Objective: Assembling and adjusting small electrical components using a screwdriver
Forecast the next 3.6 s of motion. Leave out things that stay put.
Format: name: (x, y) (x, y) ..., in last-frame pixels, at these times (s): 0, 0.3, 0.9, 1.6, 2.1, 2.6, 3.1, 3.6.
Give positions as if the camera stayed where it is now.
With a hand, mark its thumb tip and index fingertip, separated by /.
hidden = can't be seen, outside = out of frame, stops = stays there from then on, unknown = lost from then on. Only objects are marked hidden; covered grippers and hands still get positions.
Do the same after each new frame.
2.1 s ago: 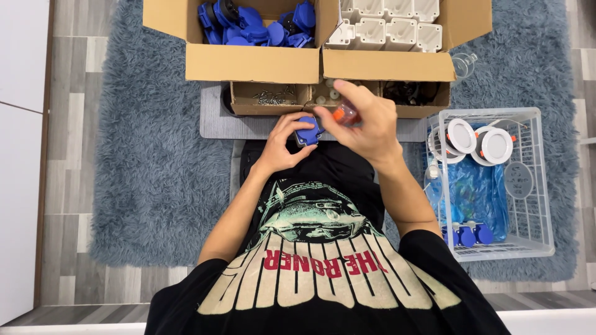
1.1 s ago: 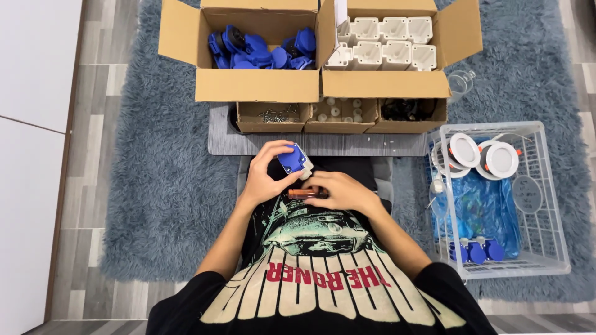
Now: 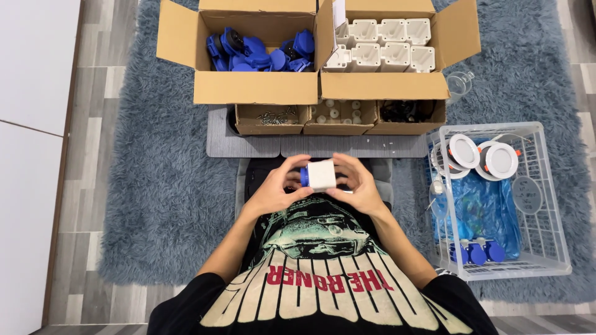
right hand: (326, 192)/(334, 154) (323, 197)/(330, 158) (324, 191)/(329, 155) (321, 194)/(325, 156) (315, 197)/(316, 171) (318, 190)/(320, 162) (322, 186)/(324, 160) (315, 199)/(320, 164)

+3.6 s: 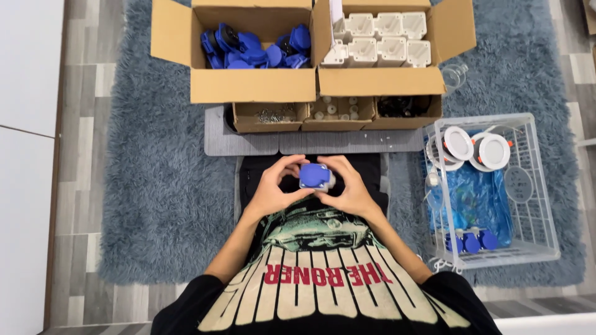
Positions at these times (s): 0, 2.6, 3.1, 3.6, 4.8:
assembled blue and white socket: (316, 177) (332, 179) (350, 178) (370, 179) (338, 170)
right hand: (316, 195)/(320, 158) (330, 192)/(337, 162) (346, 189)/(354, 160) (369, 193)/(375, 163) (330, 183)/(341, 157)

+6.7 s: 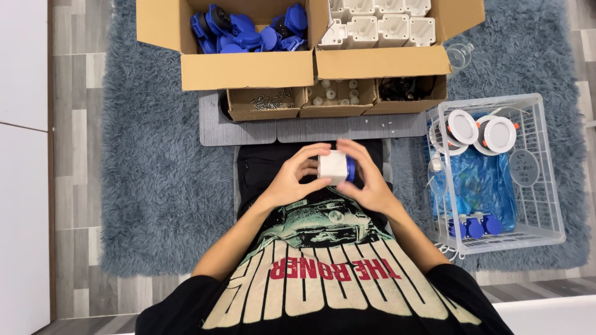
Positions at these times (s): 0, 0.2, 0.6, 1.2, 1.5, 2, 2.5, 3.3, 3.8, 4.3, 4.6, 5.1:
assembled blue and white socket: (336, 167) (336, 162) (430, 172) (517, 205) (508, 217) (492, 226) (492, 232) (494, 231) (494, 231) (514, 242) stops
blue socket cover with black core: (268, 38) (268, 38) (268, 38) (268, 38) (268, 38) (268, 38) (268, 38) (268, 38) (276, 45) (277, 42) (277, 33) (280, 61)
left hand: (331, 182)/(331, 151) (331, 184)/(333, 158) (335, 197)/(341, 180) (332, 197)/(336, 186) (331, 216)/(338, 203) (319, 288)/(347, 266) (294, 66)/(287, 44) (274, 29)/(263, 14) (279, 57)/(269, 31) (275, 54)/(273, 29) (274, 45)/(275, 17) (287, 79)/(274, 49)
right hand: (333, 185)/(336, 147) (344, 169)/(342, 142) (406, 191)/(420, 167) (505, 210)/(515, 197) (502, 221)/(509, 208) (476, 216)/(502, 214) (481, 214)/(494, 218) (476, 219)/(504, 219) (481, 205)/(514, 205) (496, 146)/(516, 134) (460, 123)/(465, 105) (401, 98)/(398, 100)

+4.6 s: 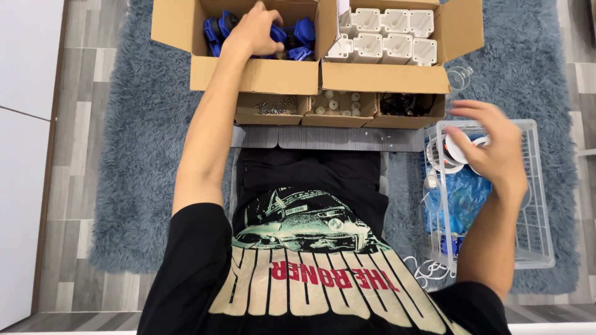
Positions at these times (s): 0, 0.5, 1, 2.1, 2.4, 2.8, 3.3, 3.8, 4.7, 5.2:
blue socket cover with black core: (277, 35) (273, 57) (291, 147) (295, 137) (298, 138) (299, 138) (301, 136) (301, 136) (301, 136) (306, 134)
black rubber gasket: hidden hidden hidden (407, 99) (402, 113) (344, 143) (315, 153) (316, 157) (315, 147) (307, 139)
left hand: (275, 47)/(277, 21) (283, 77)/(271, 47) (299, 160)/(296, 138) (305, 150)/(301, 133) (303, 151)/(303, 132) (310, 156)/(308, 134) (304, 158)/(310, 156) (305, 160)/(308, 157) (304, 152)/(304, 151) (300, 141)/(300, 140)
right hand: (448, 131)/(453, 114) (393, 105)/(392, 107) (378, 97)/(397, 99) (397, 100)/(393, 91) (400, 114)/(403, 96) (353, 139)/(349, 135) (329, 153)/(325, 151) (326, 158)/(325, 157) (327, 151)/(325, 149) (318, 140)/(315, 139)

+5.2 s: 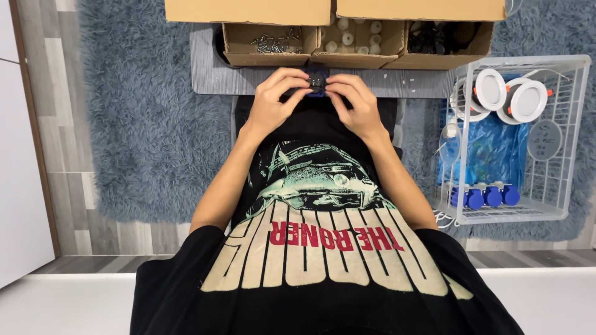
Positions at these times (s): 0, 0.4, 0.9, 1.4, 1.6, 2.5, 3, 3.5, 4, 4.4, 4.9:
blue socket cover with black core: (317, 82) (318, 78) (316, 80) (316, 81) (316, 81) (314, 81) (314, 82) (323, 91) (326, 94) (328, 98) (321, 103)
black rubber gasket: (317, 87) (318, 81) (316, 82) (316, 83) (316, 83) (314, 83) (314, 84) (323, 93) (326, 97) (328, 100) (322, 107)
left hand: (308, 89)/(309, 88) (308, 86)/(308, 86) (308, 88)/(308, 88) (308, 91)/(307, 91) (307, 93)/(307, 93) (315, 97)/(299, 78) (316, 98)/(299, 77) (320, 106)/(312, 80) (322, 109)/(322, 79) (319, 99)/(322, 87) (310, 98)/(305, 81)
right hand: (329, 89)/(327, 87) (328, 85)/(327, 83) (327, 88)/(325, 86) (327, 90)/(326, 90) (326, 92)/(325, 91) (326, 94)/(324, 93) (326, 95)/(324, 93) (338, 86)/(334, 77) (342, 89)/(342, 82) (342, 92)/(342, 87) (336, 92)/(335, 87)

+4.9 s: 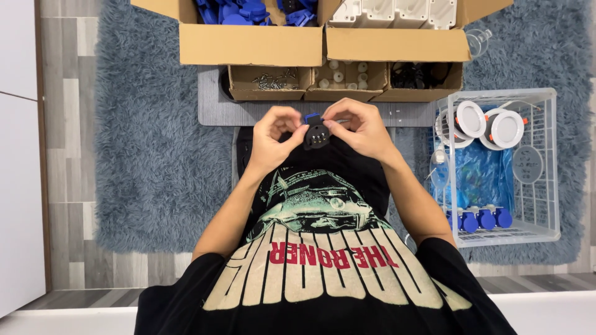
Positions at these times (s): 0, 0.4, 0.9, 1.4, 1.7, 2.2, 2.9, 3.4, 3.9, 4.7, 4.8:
blue socket cover with black core: (316, 133) (305, 130) (294, 122) (292, 119) (288, 119) (288, 126) (313, 150) (317, 148) (320, 147) (317, 144) (315, 145)
black rubber gasket: (317, 136) (307, 133) (296, 124) (295, 121) (290, 121) (290, 126) hidden hidden hidden hidden hidden
white plastic socket housing: (346, 12) (346, 12) (347, 9) outside (373, 3) (364, 107) (325, 134) (320, 130) (325, 132) (318, 131) (316, 130)
left hand: (306, 129)/(300, 114) (293, 134)/(301, 107) (288, 133)/(290, 98) (287, 131)/(285, 97) (283, 132)/(280, 98) (297, 143)/(283, 104) (317, 161)/(316, 139) (318, 159)/(320, 139) (324, 162)/(323, 139) (320, 155)/(314, 117) (320, 155)/(312, 112)
right hand: (329, 122)/(328, 118) (330, 97)/(329, 91) (348, 23)/outside (346, 19)/outside (377, 8)/outside (385, 90)/(360, 92) (332, 139)/(314, 120) (335, 129)/(318, 119) (341, 126)/(318, 119) (318, 148)/(315, 117) (317, 149)/(314, 115)

